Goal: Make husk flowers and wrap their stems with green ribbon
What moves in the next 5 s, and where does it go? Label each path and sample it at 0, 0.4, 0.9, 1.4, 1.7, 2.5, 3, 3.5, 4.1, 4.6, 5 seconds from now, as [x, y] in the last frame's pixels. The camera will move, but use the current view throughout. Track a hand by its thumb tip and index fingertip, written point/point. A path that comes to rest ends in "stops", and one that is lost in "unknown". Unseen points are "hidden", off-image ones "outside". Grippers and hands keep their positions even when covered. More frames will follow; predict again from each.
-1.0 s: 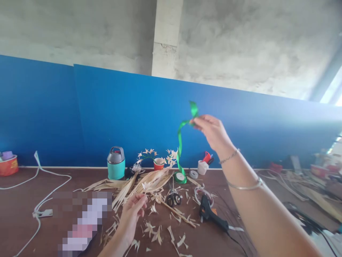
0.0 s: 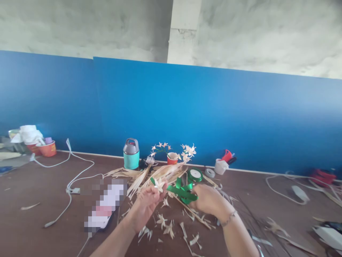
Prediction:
pale husk flower with stem: [159, 186] [167, 192] [158, 181] [161, 181] [161, 181] [164, 182] [165, 184] stops
green satin ribbon: [181, 192] [182, 225] [183, 217] [171, 190] [163, 190] [181, 210] [185, 214] [186, 214] [188, 213] [189, 214] [191, 213]
left hand: [159, 195]/[157, 196] [166, 202]/[163, 203] [159, 189]/[157, 193] [160, 190]/[159, 192] [160, 190]/[159, 193] [162, 192]/[159, 195] [164, 193]/[161, 198] [164, 194]/[161, 197] [166, 194]/[163, 200] stops
right hand: [191, 200]/[190, 197] [168, 191]/[166, 192] [171, 193]/[169, 195] [166, 191]/[165, 194] [166, 190]/[166, 193] [166, 192]/[166, 194] [166, 191]/[172, 201] [167, 193]/[172, 202] stops

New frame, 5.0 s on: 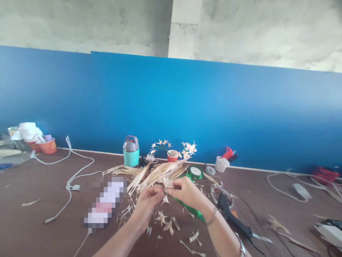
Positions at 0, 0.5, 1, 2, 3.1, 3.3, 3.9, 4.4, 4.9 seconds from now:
green satin ribbon: [191, 210] [191, 210] [184, 204] [183, 206] [176, 211] [176, 214] [178, 216] [177, 217] [172, 212]
left hand: [166, 193]/[164, 194] [166, 193]/[164, 195] [165, 191]/[162, 195] [165, 193]/[161, 197] [163, 193]/[163, 196] [164, 194]/[162, 197] [165, 193]/[162, 195] [162, 197]/[164, 198] [158, 196]/[161, 198]
right hand: [168, 191]/[175, 198] [168, 191]/[173, 197] [167, 188]/[167, 175] [169, 191]/[165, 178] [169, 191]/[163, 195] [170, 192]/[164, 195] [171, 191]/[165, 195] [167, 193]/[163, 196] [169, 194]/[159, 189]

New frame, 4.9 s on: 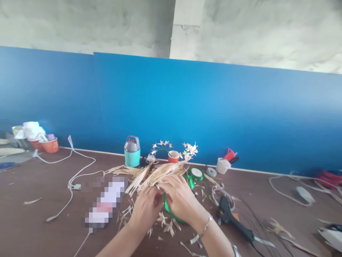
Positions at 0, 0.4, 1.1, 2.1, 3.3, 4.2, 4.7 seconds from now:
green satin ribbon: [172, 213] [174, 214] [190, 183] [179, 210] [181, 213] [188, 184] [190, 184]
left hand: [159, 197]/[161, 199] [158, 195]/[159, 199] [161, 198]/[162, 199] [159, 186]/[159, 190] [161, 191]/[159, 195] [159, 195]/[161, 197] [161, 191]/[160, 188]
right hand: [169, 194]/[159, 190] [170, 191]/[164, 192] [168, 195]/[164, 196] [160, 188]/[161, 186] [163, 187]/[165, 189] [162, 190]/[163, 190] [164, 185]/[164, 188]

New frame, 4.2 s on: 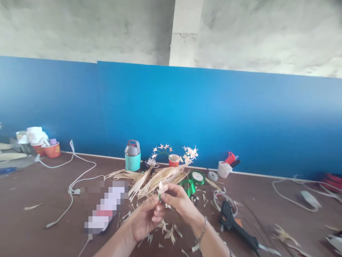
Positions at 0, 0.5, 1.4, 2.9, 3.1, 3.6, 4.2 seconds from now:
left hand: [159, 200]/[161, 201] [161, 195]/[160, 193] [162, 193]/[162, 194] [163, 192]/[158, 198] [162, 192]/[158, 198] [163, 193]/[162, 196] [162, 192]/[157, 200]

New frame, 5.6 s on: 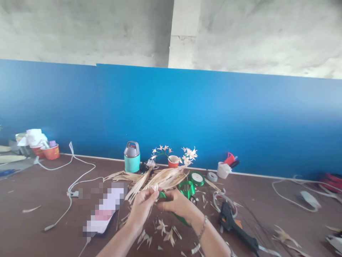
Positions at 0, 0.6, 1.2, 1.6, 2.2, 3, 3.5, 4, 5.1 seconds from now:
pale husk flower with stem: [156, 188] [157, 188] [155, 188] [155, 186] [159, 190] [161, 191] [162, 192] [164, 187] [164, 185]
green satin ribbon: [186, 190] [186, 191] [186, 190] [189, 187] [174, 211] [188, 188] stops
left hand: [160, 191]/[160, 200] [162, 193]/[160, 200] [160, 192]/[159, 198] [161, 193]/[158, 199] [162, 199]/[157, 204] [164, 200]/[159, 200] [165, 201]/[159, 192] [165, 200]/[160, 197] [163, 196]/[161, 199]
right hand: [159, 206]/[157, 204] [159, 204]/[166, 207] [160, 202]/[160, 205] [164, 195]/[165, 198] [162, 199]/[160, 197] [159, 200]/[159, 195] [161, 201]/[162, 201] [163, 194]/[165, 197] [162, 193]/[165, 196]

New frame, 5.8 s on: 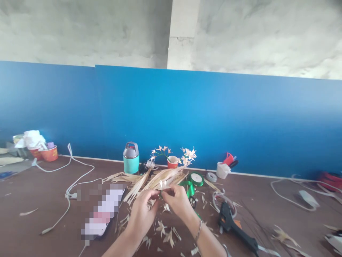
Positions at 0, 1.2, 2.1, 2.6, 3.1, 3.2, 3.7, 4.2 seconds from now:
pale husk flower with stem: [162, 185] [162, 186] [160, 187] [157, 192] stops
left hand: [159, 200]/[160, 195] [161, 197]/[159, 202] [160, 198]/[160, 199] [161, 198]/[155, 202] [161, 197]/[156, 204] [161, 198]/[156, 204] [163, 196]/[157, 203] [161, 197]/[160, 203]

